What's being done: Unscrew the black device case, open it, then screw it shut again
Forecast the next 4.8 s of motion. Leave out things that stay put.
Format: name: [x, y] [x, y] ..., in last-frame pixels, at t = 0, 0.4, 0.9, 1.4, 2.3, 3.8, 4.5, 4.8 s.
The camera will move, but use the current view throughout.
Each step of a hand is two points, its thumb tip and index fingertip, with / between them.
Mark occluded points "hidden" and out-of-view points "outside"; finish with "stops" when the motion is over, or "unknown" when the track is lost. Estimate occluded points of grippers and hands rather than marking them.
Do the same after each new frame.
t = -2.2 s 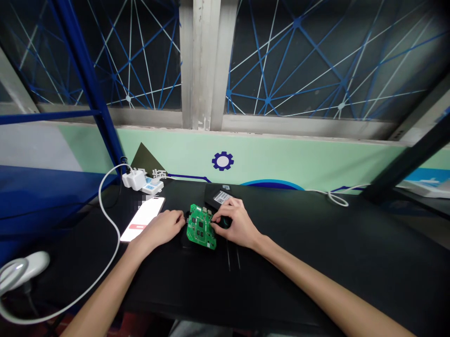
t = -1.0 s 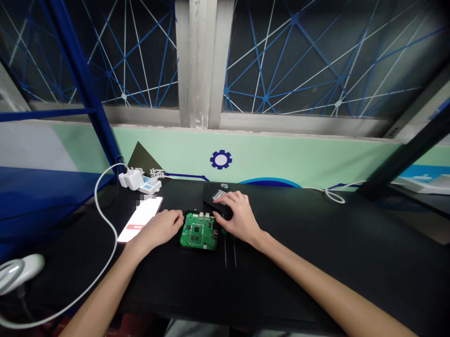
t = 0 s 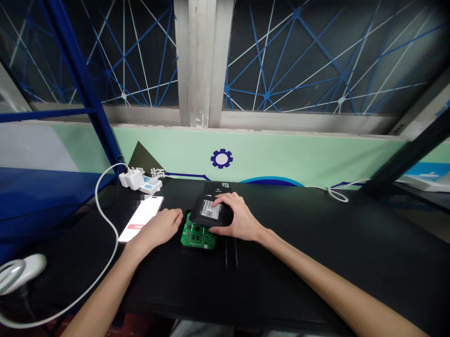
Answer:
black case cover with white label: [210, 211] [200, 227] [200, 228] [200, 227] [200, 228] [202, 228] [199, 235] [200, 236]
green and black screwdriver: [226, 242] [226, 242] [226, 242] [226, 242] [226, 242] [224, 231] [230, 200] [223, 207]
left hand: [182, 215]/[178, 226] [184, 212]/[180, 224] [184, 213]/[180, 224] [188, 209]/[188, 209] [189, 212]/[188, 213] [190, 213]/[186, 212] [192, 218]/[189, 216] [194, 220]/[190, 216]
right hand: [211, 230]/[215, 207] [204, 253]/[205, 224] [204, 255]/[203, 224] [205, 251]/[202, 222] [206, 251]/[203, 221] [223, 235]/[219, 213] [227, 198]/[235, 201] [223, 205]/[227, 206]

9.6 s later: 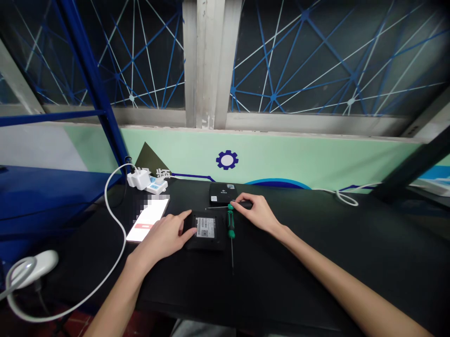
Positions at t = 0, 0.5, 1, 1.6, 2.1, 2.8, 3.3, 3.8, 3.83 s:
green and black screwdriver: [231, 207] [226, 211] [225, 214] [227, 213] [232, 213] [242, 205] [243, 208] [239, 205] [237, 206]
left hand: [194, 227]/[191, 212] [191, 223]/[193, 214] [184, 223]/[195, 217] [176, 206]/[175, 202] [172, 204]/[165, 206] stops
right hand: [233, 202]/[236, 208] [227, 205]/[231, 213] [225, 208]/[229, 216] [228, 206]/[231, 213] [230, 205]/[237, 212] [240, 197]/[248, 205] [240, 200]/[248, 207] [238, 197]/[245, 207] [237, 198]/[244, 208]

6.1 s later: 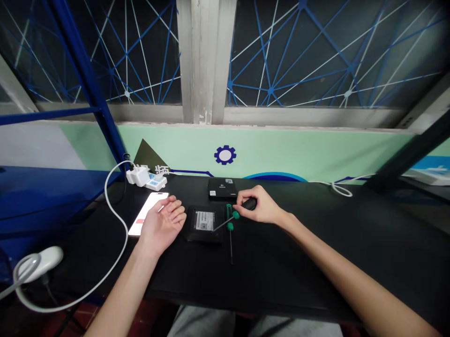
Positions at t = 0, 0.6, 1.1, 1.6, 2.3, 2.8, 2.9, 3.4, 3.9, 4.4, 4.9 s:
green and black screwdriver: [236, 214] [224, 200] [220, 206] [220, 212] [221, 208] [220, 206] [219, 205] [217, 209] [219, 208] [218, 204] [220, 203]
left hand: [174, 200]/[167, 202] [175, 189]/[169, 190] [174, 194]/[167, 194] stops
right hand: [234, 208]/[242, 213] [216, 211]/[218, 201] [211, 221]/[208, 213] [212, 224]/[208, 221] [212, 227]/[219, 225] [210, 225]/[220, 221] [210, 224]/[218, 221] [212, 226]/[218, 226] [212, 228]/[221, 223] [215, 220]/[210, 210] [216, 216]/[216, 212]

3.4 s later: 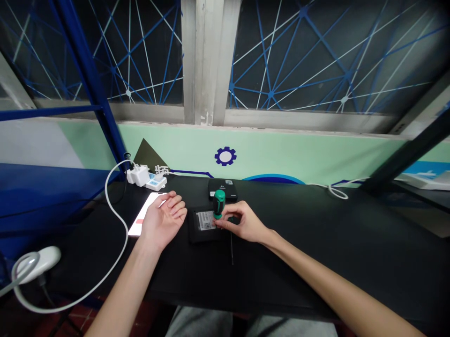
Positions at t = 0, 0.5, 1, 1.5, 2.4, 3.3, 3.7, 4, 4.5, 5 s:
right hand: [214, 226]/[219, 226] [214, 229]/[222, 224] [217, 220]/[211, 210] [218, 216]/[217, 212] [215, 222]/[216, 210] [217, 219]/[216, 211] [219, 217]/[214, 208] [214, 222]/[219, 212] [215, 223]/[218, 214] [219, 216]/[217, 215]

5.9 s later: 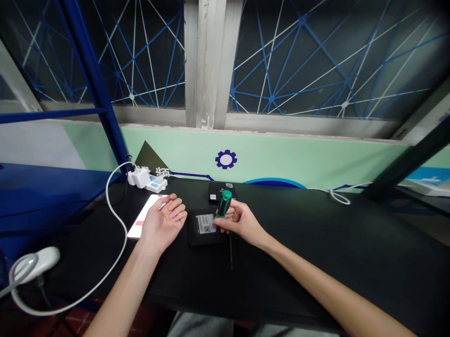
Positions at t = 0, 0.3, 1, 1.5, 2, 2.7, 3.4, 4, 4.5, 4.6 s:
green and black screwdriver: [223, 209] [222, 209] [223, 209] [223, 209] [223, 209] [223, 210] [235, 192] [225, 191] [221, 188] [220, 189]
left hand: [174, 198]/[168, 200] [174, 199]/[168, 200] [175, 198]/[168, 200] [174, 198]/[168, 199] [175, 198]/[168, 199] [175, 198]/[167, 199] [164, 208]/[153, 205] [170, 204]/[159, 204] [174, 204]/[163, 202] [174, 204]/[164, 202]
right hand: [213, 225]/[217, 215] [220, 220]/[217, 217] [216, 225]/[219, 217] [219, 221]/[215, 216] [220, 221]/[216, 216] [218, 223]/[217, 218] [227, 198]/[230, 195] [221, 197]/[221, 194] [217, 194]/[218, 194] [217, 195]/[219, 196]

